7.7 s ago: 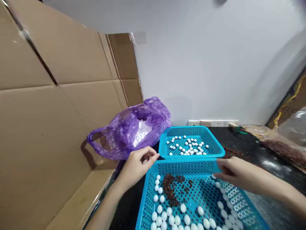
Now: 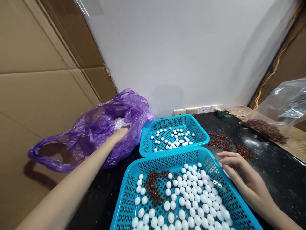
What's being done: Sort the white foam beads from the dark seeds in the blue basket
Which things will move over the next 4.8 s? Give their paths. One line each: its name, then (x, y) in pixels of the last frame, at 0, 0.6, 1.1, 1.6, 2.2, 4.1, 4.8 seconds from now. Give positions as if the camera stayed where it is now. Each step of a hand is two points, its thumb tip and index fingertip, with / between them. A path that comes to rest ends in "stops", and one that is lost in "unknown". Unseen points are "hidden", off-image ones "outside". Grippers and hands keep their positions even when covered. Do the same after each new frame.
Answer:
handful of white foam beads: hidden hidden (117, 109) (194, 198) hidden hidden hidden
left hand: (132, 127)/(130, 125) (134, 129)/(132, 127) (126, 107)/(124, 114) (204, 209)/(199, 198) (187, 186)/(188, 188) (135, 137)/(134, 134) (121, 128)/(119, 125)

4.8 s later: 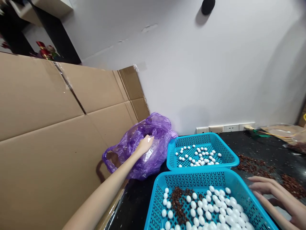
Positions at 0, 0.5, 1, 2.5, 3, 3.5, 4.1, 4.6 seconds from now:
handful of white foam beads: (150, 139) (188, 164) (232, 218) hidden hidden hidden hidden hidden
handful of white foam beads: hidden hidden hidden hidden (156, 140) (171, 144) (239, 207) outside
left hand: (154, 139)/(153, 137) (194, 164)/(190, 164) outside/(242, 192) unknown

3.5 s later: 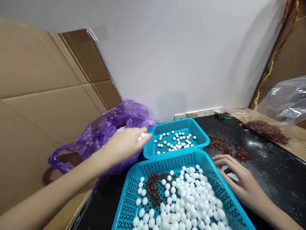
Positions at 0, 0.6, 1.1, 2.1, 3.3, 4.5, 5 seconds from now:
handful of white foam beads: (142, 137) (205, 185) (210, 208) hidden hidden hidden hidden
white foam bead: hidden hidden hidden hidden (171, 181) (165, 164) (162, 162)
left hand: (150, 136)/(144, 139) (216, 194)/(206, 184) outside/(229, 196) (164, 172)/(168, 172) (158, 182)/(159, 183) (158, 173)/(160, 173) (159, 170)/(160, 170)
right hand: (219, 168)/(216, 171) (221, 169)/(218, 171) (221, 168)/(217, 170) (218, 162)/(214, 162) (176, 180)/(172, 184) (165, 166)/(164, 166) (164, 163)/(160, 162)

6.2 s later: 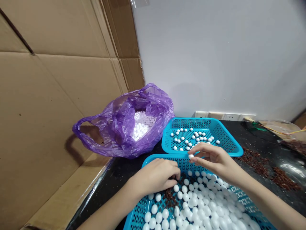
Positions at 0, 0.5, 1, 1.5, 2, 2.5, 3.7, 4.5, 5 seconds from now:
white foam bead: (191, 157) (191, 157) (190, 161) (190, 162) (189, 164) (189, 166) hidden hidden hidden
small dark seed: hidden (187, 175) (187, 165) (187, 165) (186, 166) (186, 166) hidden hidden hidden
white foam bead: hidden hidden hidden hidden hidden hidden hidden (196, 184) (194, 160)
left hand: (175, 181)/(178, 182) (185, 176)/(185, 177) (186, 168)/(185, 169) (186, 168)/(185, 168) (186, 168)/(185, 169) (187, 168)/(185, 168) (176, 183)/(178, 181) (172, 174)/(173, 177) (181, 178)/(184, 179)
right hand: (192, 159)/(190, 158) (193, 160)/(189, 156) (194, 164)/(188, 161) (193, 165)/(189, 164) (193, 168)/(190, 166) (192, 169)/(190, 168) (194, 180)/(188, 184) (197, 188)/(192, 183) (193, 162)/(191, 162)

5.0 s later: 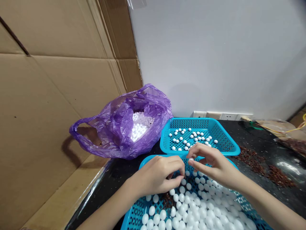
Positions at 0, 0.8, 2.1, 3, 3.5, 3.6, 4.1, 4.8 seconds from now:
white foam bead: (191, 160) (193, 168) (193, 161) (189, 161) (188, 163) (188, 163) (188, 164) (188, 167)
small dark seed: (184, 176) (183, 169) (184, 167) (187, 170) (187, 169) (187, 169) (186, 168) (186, 171)
left hand: (179, 178)/(182, 179) (180, 170)/(181, 171) (180, 168)/(186, 169) (184, 172)/(187, 172) (184, 172)/(187, 173) (184, 171)/(187, 173) (183, 171)/(186, 172) (184, 173)/(177, 173)
right hand: (190, 162)/(188, 162) (187, 174)/(186, 173) (190, 164)/(192, 159) (193, 162)/(192, 150) (192, 164)/(193, 157) (192, 164)/(193, 157) (191, 166)/(197, 161) (191, 169)/(199, 164)

